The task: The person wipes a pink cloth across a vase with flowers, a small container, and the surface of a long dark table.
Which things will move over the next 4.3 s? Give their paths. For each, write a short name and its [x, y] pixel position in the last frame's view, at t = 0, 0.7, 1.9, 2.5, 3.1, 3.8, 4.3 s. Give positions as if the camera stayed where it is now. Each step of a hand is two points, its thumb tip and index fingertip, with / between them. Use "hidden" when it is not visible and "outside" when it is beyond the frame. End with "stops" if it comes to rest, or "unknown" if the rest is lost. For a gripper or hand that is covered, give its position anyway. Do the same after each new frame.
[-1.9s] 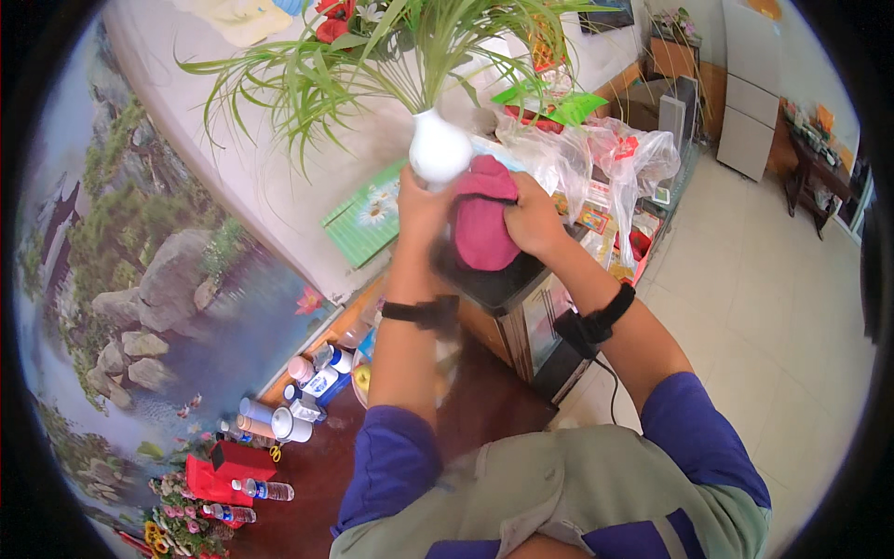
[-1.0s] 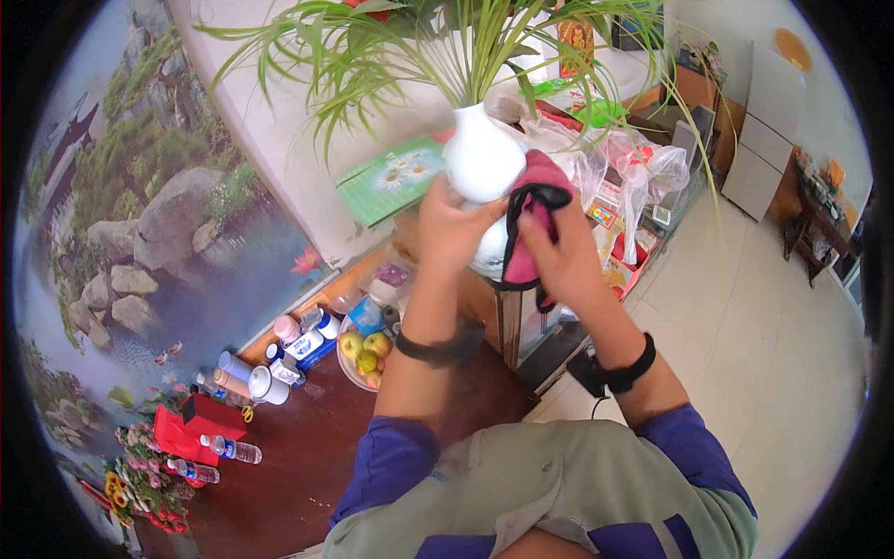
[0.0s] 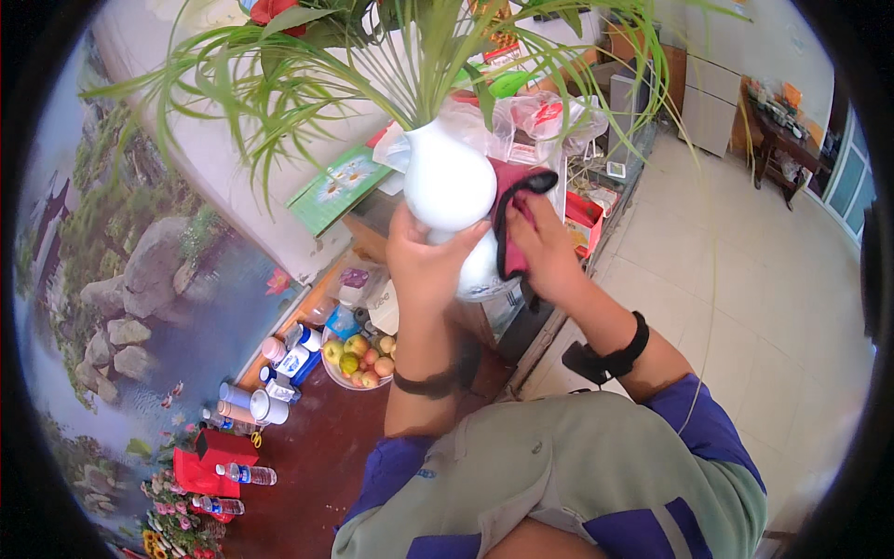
white gourd-shaped vase with flowers: [460, 212] [478, 195] [468, 216] [495, 227] [518, 216] [504, 218] [511, 246]
pink cloth with black trim: [520, 217] [515, 208] [525, 248] [556, 255] [582, 232] [550, 249] [549, 263]
left hand: [485, 222]/[446, 185] [485, 215]/[471, 188] [501, 228]/[452, 194] [515, 241]/[470, 194] [528, 230]/[475, 173] [499, 211]/[455, 169] [495, 246]/[479, 174]
right hand: [509, 219]/[506, 198] [502, 210]/[516, 160] [510, 287]/[510, 252] [536, 223]/[524, 219] [564, 190]/[540, 193] [522, 246]/[528, 204] [530, 222]/[525, 228]

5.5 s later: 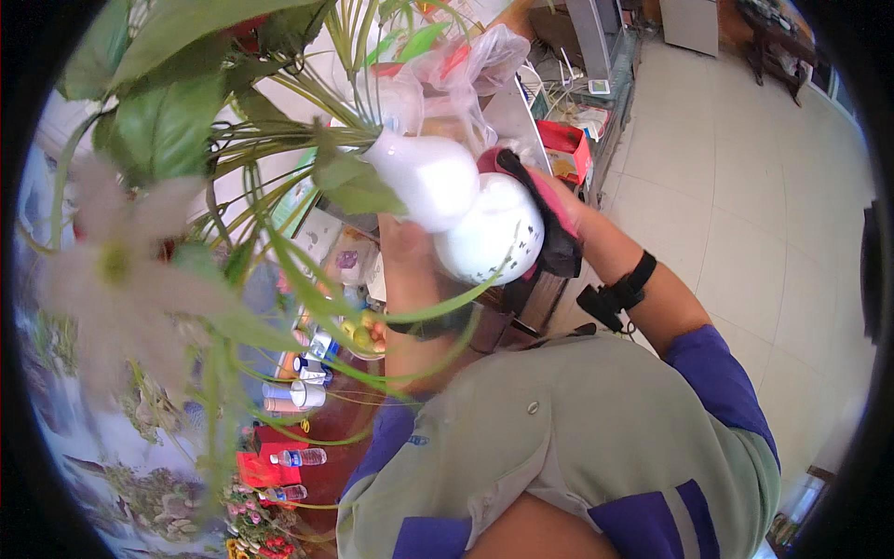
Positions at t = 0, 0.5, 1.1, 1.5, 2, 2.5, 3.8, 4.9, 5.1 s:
white gourd-shaped vase with flowers: [458, 204] [450, 198] [430, 196] [442, 203] [473, 214] [477, 209] hidden [473, 211] [480, 219]
pink cloth with black trim: [542, 210] [555, 224] [522, 206] [509, 234] [538, 207] [552, 176] hidden [569, 208] [573, 249]
left hand: [412, 234]/[411, 139] [402, 221]/[385, 133] [414, 179]/[360, 150] [443, 203]/[393, 150] [462, 219]/[426, 154] [477, 216]/[428, 158] [515, 213]/[466, 154] [439, 205]/[395, 138] [428, 223]/[391, 140]
right hand: [503, 162]/[481, 176] [519, 179]/[493, 177] [512, 186]/[502, 181] [483, 201]/[487, 194] [469, 182]/[464, 193] [545, 180]/[531, 161] [516, 135]/[484, 142] [528, 154]/[491, 173] [497, 188]/[459, 201]

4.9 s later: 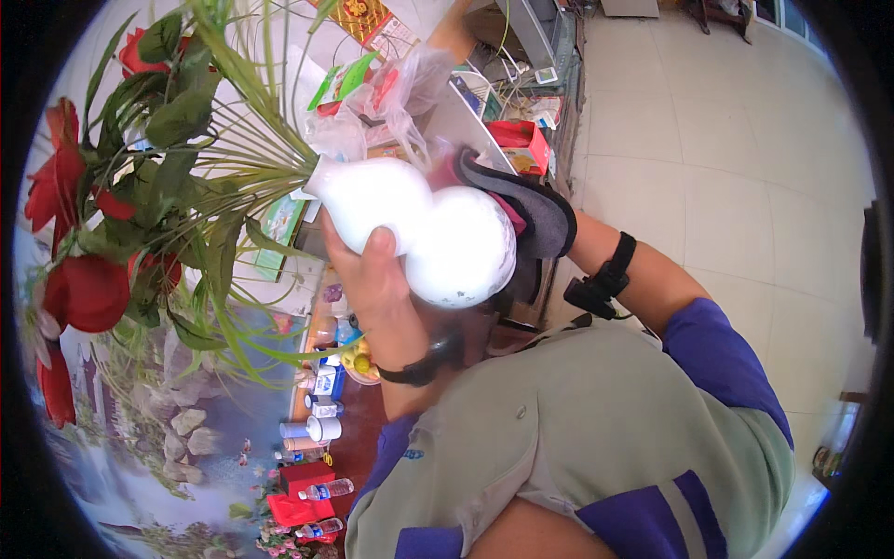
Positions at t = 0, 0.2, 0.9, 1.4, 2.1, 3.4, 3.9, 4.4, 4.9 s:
white gourd-shaped vase with flowers: [416, 225] [423, 229] [397, 203] [333, 225] [295, 214] [287, 204] stops
pink cloth with black trim: [514, 203] [526, 239] [518, 213] [485, 236] [387, 231] [392, 234] [388, 233] [384, 223] [383, 222]
left hand: [380, 226]/[342, 176] [371, 243]/[337, 179] [366, 197]/[324, 179] [319, 215]/[279, 206] [296, 190]/[264, 190] [284, 199]/[265, 174] [283, 187]/[268, 178] [269, 177]/[266, 163] [239, 156]/[254, 156]
right hand: [465, 162]/[436, 187] [443, 199]/[413, 218] [479, 175]/[470, 199] [455, 201]/[453, 169] [355, 208]/[338, 180] [362, 218]/[332, 180] [361, 218]/[328, 187] [359, 202]/[315, 182] [355, 205]/[311, 196]

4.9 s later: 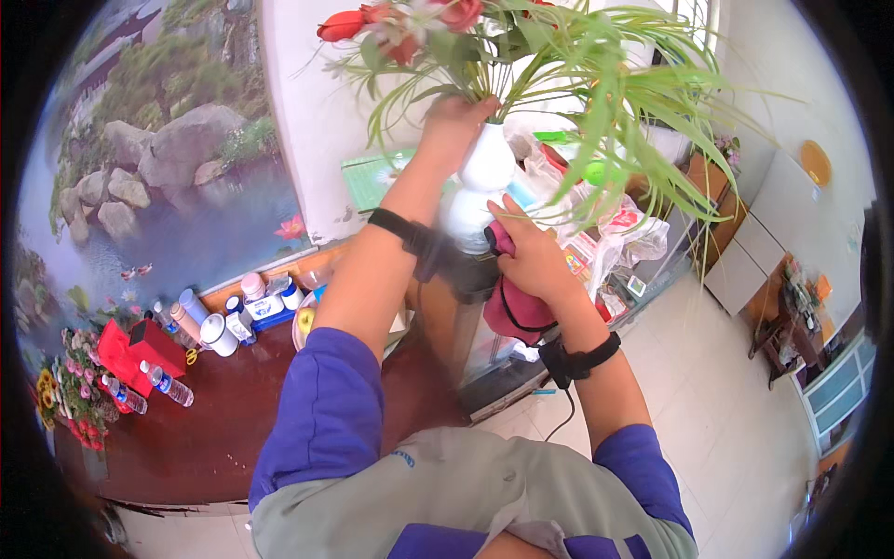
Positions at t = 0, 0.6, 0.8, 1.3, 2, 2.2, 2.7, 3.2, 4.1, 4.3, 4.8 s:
white gourd-shaped vase with flowers: [479, 184] [478, 191] [484, 191] [484, 182] [483, 177] [485, 178] [487, 207] stops
pink cloth with black trim: [515, 293] [513, 295] [513, 295] [505, 298] [483, 261] [484, 291] [485, 294] [484, 300] [495, 394] [472, 444] [363, 455]
left hand: [490, 97]/[492, 112] [490, 122]/[479, 118] [483, 154]/[472, 136] [481, 217]/[452, 185] [464, 220]/[456, 188] [471, 220]/[458, 189] [480, 229]/[472, 195] [468, 231]/[476, 197] [473, 415]/[476, 379] [476, 456]/[476, 424] [335, 440]/[330, 437]
right hand: [509, 254]/[494, 204] [503, 260]/[490, 206] [504, 259]/[492, 205] [505, 249]/[513, 222] [484, 269]/[493, 235] [493, 275]/[498, 247] [504, 274]/[507, 250] [513, 291]/[503, 266] [512, 376]/[507, 365] [487, 422]/[480, 407] [418, 424]/[421, 413]

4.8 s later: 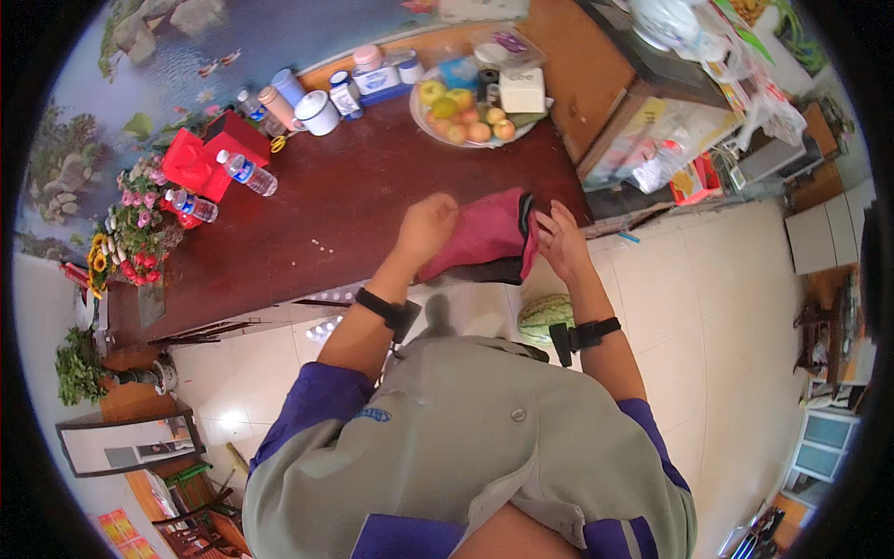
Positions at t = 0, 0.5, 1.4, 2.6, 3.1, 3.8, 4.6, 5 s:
pink cloth with black trim: [482, 236] [433, 241] [411, 217] [534, 163] [555, 214] [540, 206] [370, 237] [327, 255]
left hand: [457, 213]/[453, 209] [398, 268]/[400, 259] [387, 255]/[391, 233] [515, 204]/[516, 177] [521, 247]/[533, 228] [522, 241]/[536, 214] [372, 286]/[367, 260] [335, 303]/[327, 272]
right hand: [550, 211]/[548, 204] [419, 277]/[409, 247] [419, 249]/[415, 221] [534, 185]/[541, 157] [550, 239]/[560, 213] [548, 239]/[552, 214] [380, 263]/[378, 233] [350, 279]/[340, 263]

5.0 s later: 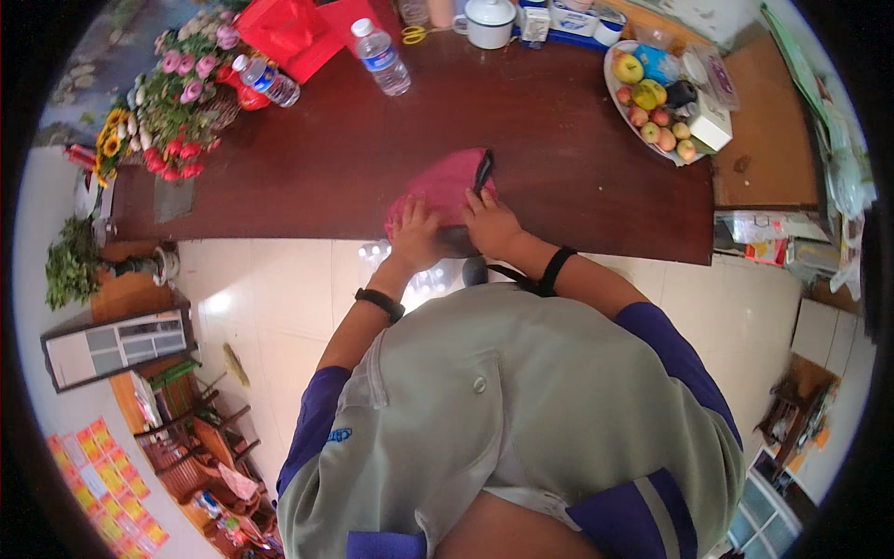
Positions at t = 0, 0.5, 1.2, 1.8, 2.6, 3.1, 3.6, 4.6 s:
pink cloth with black trim: [447, 191] [586, 202] [501, 117] [561, 99] [435, 200] [555, 185] [391, 200] [471, 140]
left hand: [444, 250]/[442, 212] [559, 247]/[573, 216] [505, 179]/[494, 143] [567, 143]/[564, 120] [462, 249]/[452, 228] [547, 231]/[547, 197] [402, 237]/[389, 221] [496, 184]/[484, 154]
right hand: [473, 230]/[462, 206] [586, 222]/[608, 200] [500, 140]/[490, 111] [569, 116]/[563, 83] [450, 219]/[426, 204] [557, 203]/[557, 165] [407, 220]/[384, 187] [491, 159]/[480, 132]

